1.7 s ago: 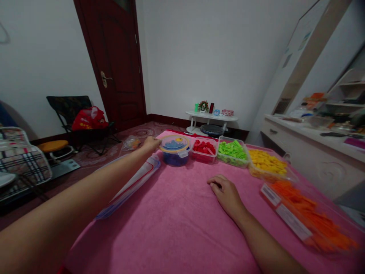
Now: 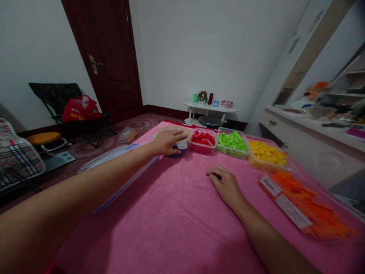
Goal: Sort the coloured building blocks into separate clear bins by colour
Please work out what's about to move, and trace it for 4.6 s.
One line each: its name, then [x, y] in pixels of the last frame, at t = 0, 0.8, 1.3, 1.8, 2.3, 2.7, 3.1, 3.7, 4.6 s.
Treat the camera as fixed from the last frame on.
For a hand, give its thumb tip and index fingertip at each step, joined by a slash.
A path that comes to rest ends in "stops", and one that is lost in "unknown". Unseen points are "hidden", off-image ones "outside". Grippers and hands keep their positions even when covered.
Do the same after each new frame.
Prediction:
round yellow-rimmed lid: [174, 135] [168, 127] stops
round bin of blue blocks: [176, 150] [168, 138] stops
small bin of red blocks: [203, 142] [203, 142] [203, 139] [197, 167] [201, 169] [201, 169] [198, 172] [199, 173] [198, 144]
pink-rimmed clear lid: [130, 167] [130, 167] [121, 160] [105, 163] [205, 157] [200, 161] [197, 163] [199, 164] [197, 135]
left hand: [181, 152]/[189, 135] [156, 144]/[165, 135] [138, 172]/[138, 171] [124, 144]/[121, 146] [183, 141]/[180, 146] [187, 148]/[183, 151] [188, 152]/[182, 154] [188, 159]/[185, 163] [199, 155]/[195, 138]
right hand: [213, 175]/[206, 176] [212, 170]/[205, 162] [208, 153]/[204, 147] [204, 181]/[202, 181] [222, 153]/[220, 146] [215, 157]/[216, 150] [211, 159]/[214, 150] [214, 160]/[214, 156] [200, 141]/[208, 137]

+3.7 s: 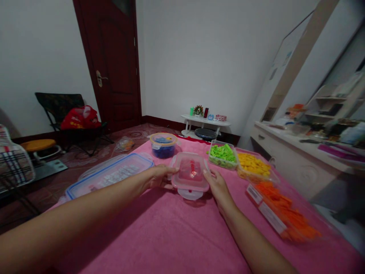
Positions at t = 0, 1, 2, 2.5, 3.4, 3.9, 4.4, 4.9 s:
small bin of red blocks: [190, 181] [191, 155] hidden [192, 147] stops
pink-rimmed clear lid: [190, 172] [191, 147] hidden [192, 140] stops
clear bin of green blocks: [222, 155] [222, 155] [221, 155] [209, 174] [206, 198] stops
left hand: [182, 169]/[180, 172] [193, 166]/[190, 150] unknown
right hand: [205, 169]/[205, 167] [194, 152]/[201, 149] [221, 163]/[220, 160] [201, 189]/[198, 188] [206, 158]/[200, 157] [207, 147]/[205, 148] [211, 164]/[209, 161] [207, 164]/[203, 163]

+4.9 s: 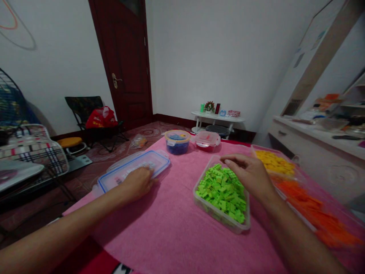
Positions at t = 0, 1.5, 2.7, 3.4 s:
blue-rimmed lid with calligraphy: [134, 170] [227, 185] [221, 186] [221, 187]
left hand: [155, 179]/[153, 175] [213, 161]/[206, 167] [206, 166]/[205, 166] [218, 162]/[216, 156]
right hand: [226, 160]/[220, 159] [246, 161]/[249, 158] [243, 169]/[245, 165] [243, 171]/[245, 168]

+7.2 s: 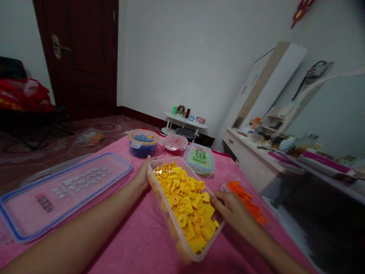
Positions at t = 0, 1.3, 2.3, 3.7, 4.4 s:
blue-rimmed lid with calligraphy: [71, 190] [71, 190] [74, 185] [168, 174] [183, 195]
left hand: [154, 155]/[160, 157] [190, 165]/[194, 160] [116, 179]/[116, 179] [144, 130]/[148, 137] [161, 175]/[151, 184]
right hand: [209, 197]/[216, 210] [200, 174]/[199, 159] [184, 176]/[184, 162] [206, 161]/[203, 145] [192, 179]/[191, 174]

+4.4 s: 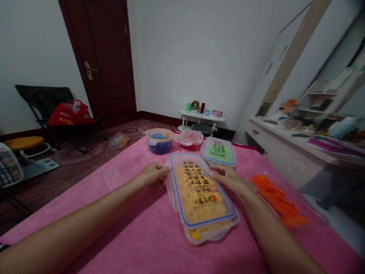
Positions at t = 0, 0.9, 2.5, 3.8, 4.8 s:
clear bin of yellow blocks: [200, 202] [197, 198] [177, 174] stops
blue-rimmed lid with calligraphy: [200, 188] [197, 187] [177, 165] stops
clear bin for orange blocks: [278, 202] [278, 202] [278, 202] [278, 202] [276, 215]
thin transparent lid: [116, 179] [116, 179] [133, 131] [280, 194] [272, 207]
bunch of orange blocks: [277, 201] [277, 201] [277, 201] [277, 201] [271, 213]
left hand: [175, 168]/[167, 177] [178, 184]/[176, 185] [125, 142]/[128, 140] [268, 196]/[268, 202] [259, 190]/[258, 207]
right hand: [208, 172]/[208, 168] [218, 184]/[211, 167] [202, 168]/[200, 156] [289, 184]/[282, 180] [288, 201]/[280, 195]

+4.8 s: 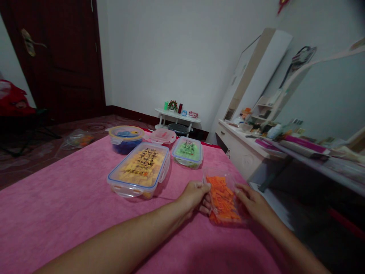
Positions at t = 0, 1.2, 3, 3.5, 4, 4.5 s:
clear bin of yellow blocks: [141, 175] [141, 175] [141, 175] [136, 173] [112, 195] [107, 193]
blue-rimmed lid with calligraphy: [141, 165] [141, 165] [141, 165] [136, 164] [112, 183] [108, 183]
clear bin for orange blocks: [224, 202] [223, 200] [191, 198] [203, 193] [194, 172] [173, 160]
bunch of orange blocks: [222, 201] [222, 199] [188, 196] [200, 192] [192, 171] [166, 172]
left hand: [214, 183]/[213, 197] [216, 185]/[213, 198] [167, 191]/[160, 198] [149, 194]/[157, 173] [59, 226]/[91, 208] [58, 216]/[88, 199]
right hand: [235, 189]/[232, 185] [238, 187]/[237, 180] [203, 182]/[200, 173] [209, 179]/[210, 171] [197, 164]/[202, 154] [170, 160]/[178, 145]

